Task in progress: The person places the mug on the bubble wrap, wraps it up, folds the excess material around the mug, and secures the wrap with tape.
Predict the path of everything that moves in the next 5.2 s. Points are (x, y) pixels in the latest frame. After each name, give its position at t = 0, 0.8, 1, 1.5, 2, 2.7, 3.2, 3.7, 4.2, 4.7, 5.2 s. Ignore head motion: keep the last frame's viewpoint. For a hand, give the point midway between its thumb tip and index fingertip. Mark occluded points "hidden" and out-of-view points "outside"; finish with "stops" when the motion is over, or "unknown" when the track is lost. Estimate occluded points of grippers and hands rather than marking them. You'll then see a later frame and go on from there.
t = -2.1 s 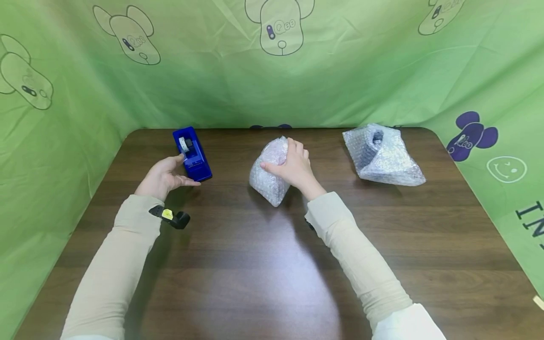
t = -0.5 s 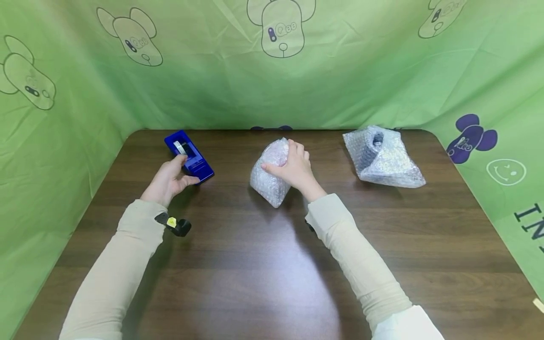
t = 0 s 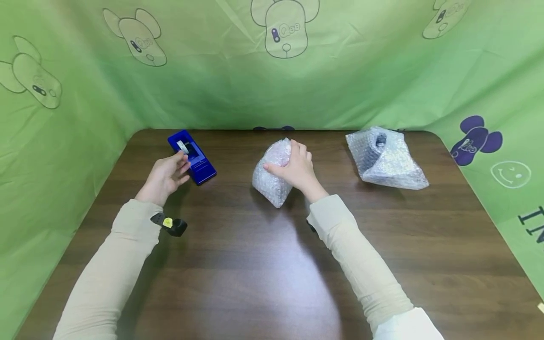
left hand: (190, 152) (190, 158) (193, 159) (194, 161) (198, 163) (198, 167) (199, 164) (192, 159) (195, 162) (198, 166) (200, 169)

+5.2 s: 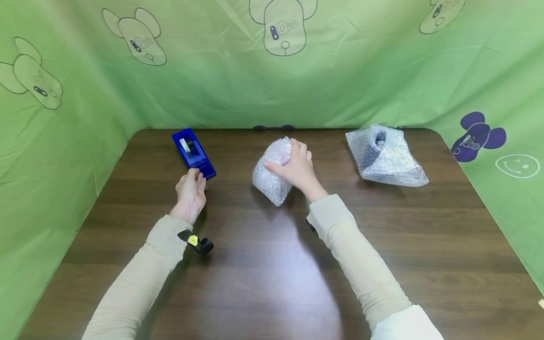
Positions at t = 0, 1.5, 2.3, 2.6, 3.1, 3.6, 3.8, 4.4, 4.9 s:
strip of clear tape: hidden hidden (195, 166) (195, 166) (197, 171) (246, 159) (261, 152) (272, 144) (275, 144)
left hand: (200, 168) (201, 167) (200, 169) (200, 169) (201, 173) (247, 157) (262, 154) (274, 142) (277, 144)

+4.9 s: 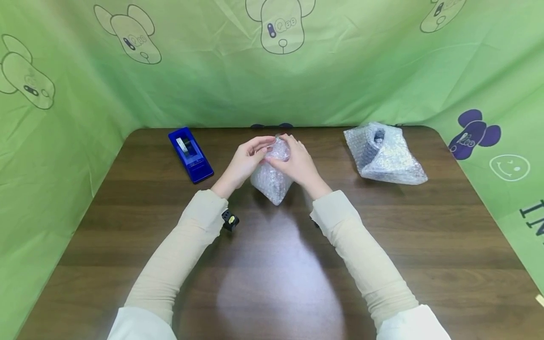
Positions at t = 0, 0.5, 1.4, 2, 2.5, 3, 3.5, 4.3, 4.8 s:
right hand: (280, 144) (287, 138) (292, 137) (295, 137) stops

